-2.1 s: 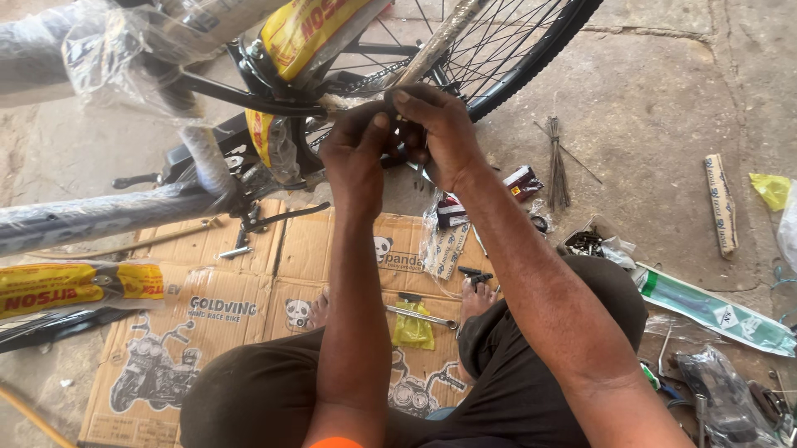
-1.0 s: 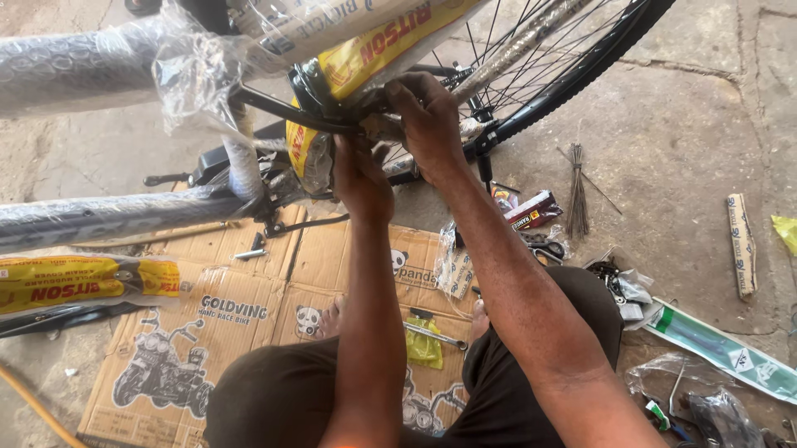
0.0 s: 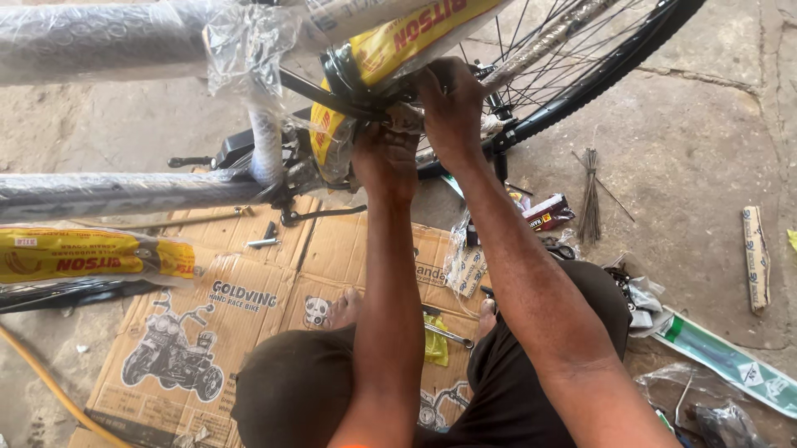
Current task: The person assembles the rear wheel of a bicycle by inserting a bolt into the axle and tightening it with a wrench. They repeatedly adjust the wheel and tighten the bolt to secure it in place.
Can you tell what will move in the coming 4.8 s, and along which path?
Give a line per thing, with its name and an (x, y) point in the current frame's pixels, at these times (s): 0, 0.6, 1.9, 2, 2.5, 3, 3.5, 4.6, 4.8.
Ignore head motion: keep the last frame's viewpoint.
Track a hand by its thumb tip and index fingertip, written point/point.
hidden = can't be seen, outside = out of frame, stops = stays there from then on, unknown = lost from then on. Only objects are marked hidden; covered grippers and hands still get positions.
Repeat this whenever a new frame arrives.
small metal bolt: hidden hidden hidden (433, 138) (411, 118) (395, 126) stops
left hand: (374, 125)/(381, 109) (373, 103)/(392, 82) (370, 99)/(399, 89) (376, 99)/(398, 88) (380, 102)/(398, 85) (388, 110)/(400, 99) (392, 106)/(401, 97) (381, 100)/(400, 87) (382, 98)/(400, 91)
right hand: (418, 70)/(421, 73) (421, 76)/(419, 77) (444, 154)/(437, 143) (443, 143)/(439, 130) (425, 109)/(427, 104) (415, 109)/(419, 108) (417, 112)/(419, 106) (422, 102)/(436, 112) (411, 104)/(424, 110)

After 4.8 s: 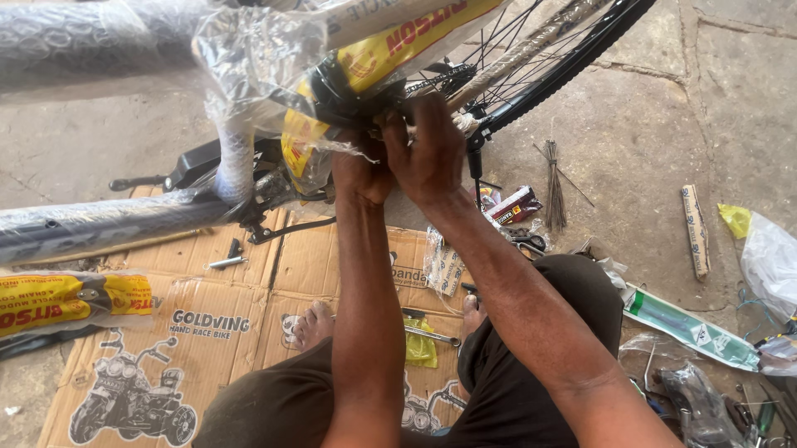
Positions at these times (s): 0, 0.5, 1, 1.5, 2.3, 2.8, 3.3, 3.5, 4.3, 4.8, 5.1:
steel open-end wrench: hidden hidden hidden hidden hidden hidden (486, 172) (462, 202) (399, 106) (413, 105) (472, 108)
left hand: (356, 103)/(373, 94) (364, 113)/(373, 105) (355, 113)/(370, 102) (347, 113)/(364, 98) (357, 112)/(359, 96) (361, 112)/(371, 93) (355, 104)/(378, 77) (352, 100)/(376, 78) stops
right hand: (391, 108)/(405, 114) (394, 104)/(408, 112) (390, 108)/(403, 116) (383, 114)/(395, 108) (373, 113)/(387, 105) (379, 117)/(399, 114) (468, 133)/(468, 144) (462, 183)/(456, 171) (428, 100)/(415, 94) (442, 115)/(421, 105) (468, 115)/(464, 97)

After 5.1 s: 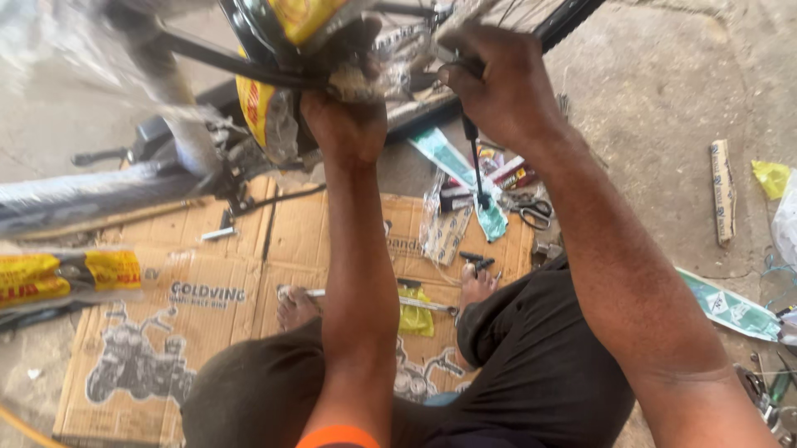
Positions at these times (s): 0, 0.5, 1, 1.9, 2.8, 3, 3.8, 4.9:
plastic-wrapped bicycle: (264, 47) (264, 47) (264, 47) (264, 47) (264, 47) (264, 47) (264, 47) (233, 56)
steel open-end wrench: (451, 56) (385, 57) (365, 57) (392, 58) (389, 71) (387, 70) (421, 52) hidden
left hand: (313, 56)/(332, 26) (315, 58)/(336, 29) (318, 61)/(334, 30) (326, 62)/(339, 32) (328, 59)/(345, 32) (324, 57)/(344, 26) (319, 63)/(339, 35) (370, 69)/(362, 59)
right hand: (447, 64)/(441, 42) (423, 57)/(411, 59) (418, 43)/(388, 46) (415, 56)/(411, 67) (403, 73)/(399, 84) (404, 76)/(401, 85) (431, 82)/(428, 76) outside

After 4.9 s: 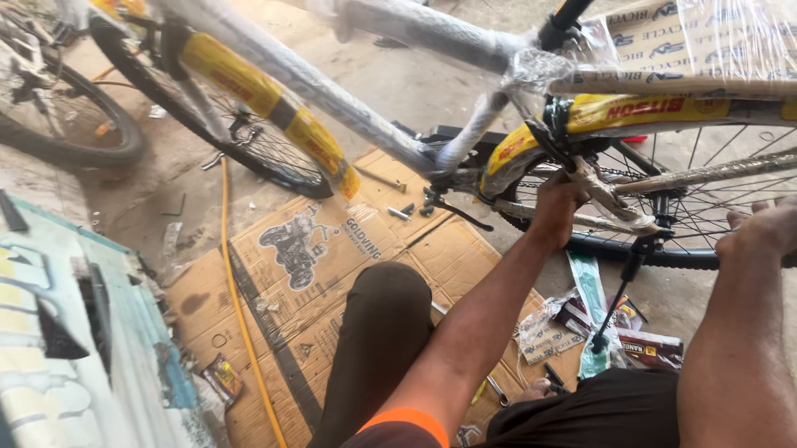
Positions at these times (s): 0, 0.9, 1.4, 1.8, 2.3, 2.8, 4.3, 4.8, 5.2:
plastic-wrapped bicycle: (517, 131) (531, 129) (537, 135) (533, 152) (535, 148) (539, 136) (548, 123) stops
steel open-end wrench: hidden hidden outside (757, 215) (673, 233) (712, 210) (738, 206) (744, 205) (610, 219)
left hand: (590, 185)/(590, 176) (606, 183)/(603, 189) (583, 210)/(591, 182) (574, 216)/(579, 198) (574, 186)/(579, 191) (583, 173)/(587, 185) (589, 164)/(586, 169) (551, 170)/(577, 157) (556, 152)/(586, 143)
right hand: outside/(783, 196) outside outside (719, 199)/(694, 192) (713, 193)/(701, 181) (711, 189)/(702, 178) (717, 196)/(695, 196) (722, 196)/(698, 198) (607, 230)/(608, 217)

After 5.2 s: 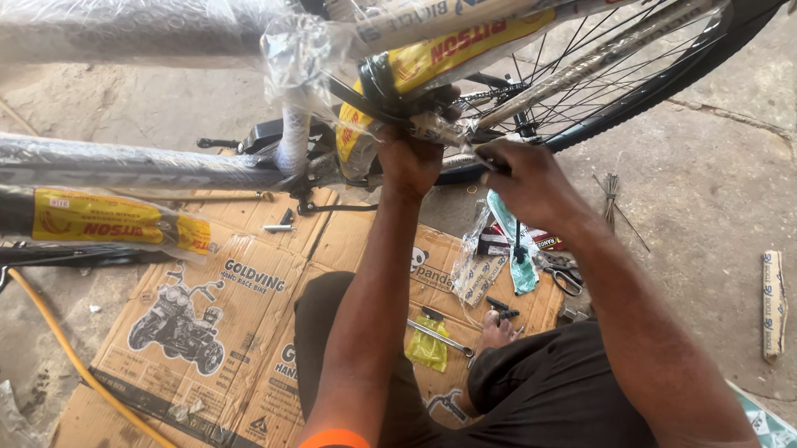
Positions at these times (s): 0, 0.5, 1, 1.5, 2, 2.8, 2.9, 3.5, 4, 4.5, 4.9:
steel open-end wrench: (483, 158) (482, 138) (481, 114) (479, 86) (464, 89) (455, 92) (450, 97) (493, 117) (461, 89) (478, 81) (466, 89)
left hand: (400, 104)/(425, 83) (460, 153)/(475, 152) (428, 139)/(420, 125) (406, 98)/(432, 78) (407, 98)/(429, 85) (412, 100)/(428, 85) (413, 100)/(428, 85) (403, 104)/(426, 81) (406, 103)/(423, 84) stops
right hand: (485, 173)/(480, 155) (459, 142)/(461, 122) (455, 172)/(449, 136) (507, 109)/(488, 98) (472, 103)/(463, 97) (482, 93)/(472, 93) (492, 89)/(483, 84) (513, 119)/(506, 110) (476, 107)/(462, 94) (490, 102)/(478, 97) (505, 99)/(486, 88)

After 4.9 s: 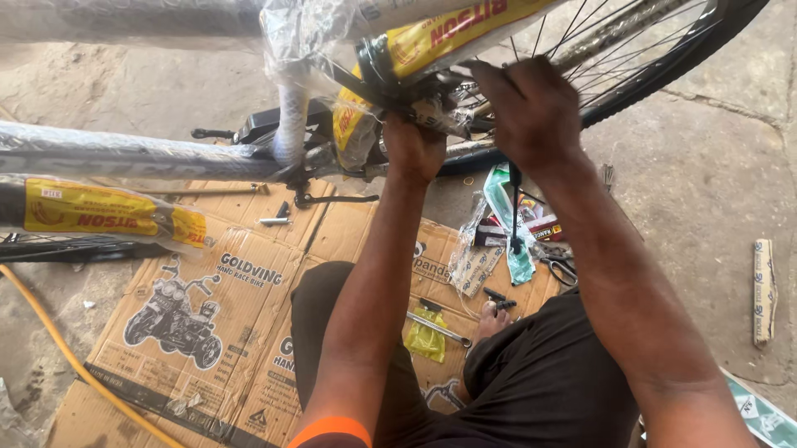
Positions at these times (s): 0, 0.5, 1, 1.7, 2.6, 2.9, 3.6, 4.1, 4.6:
steel open-end wrench: (461, 75) (470, 67) (491, 87) (447, 96) (455, 94) (458, 93) (481, 63) stops
left hand: (405, 95)/(419, 75) (406, 92)/(420, 69) (403, 93)/(420, 73) (415, 90)/(428, 75) (405, 80)/(430, 68) (402, 83)/(427, 66) (394, 117)/(404, 109) (404, 90)/(420, 74) (407, 87)/(423, 74)
right hand: (500, 84)/(481, 73) (494, 79)/(476, 70) (495, 102)/(493, 80) (470, 89)/(476, 88) (473, 86)/(477, 92) (475, 94)/(477, 90) (477, 98)/(470, 90) (466, 98)/(471, 97) (459, 95)/(457, 88)

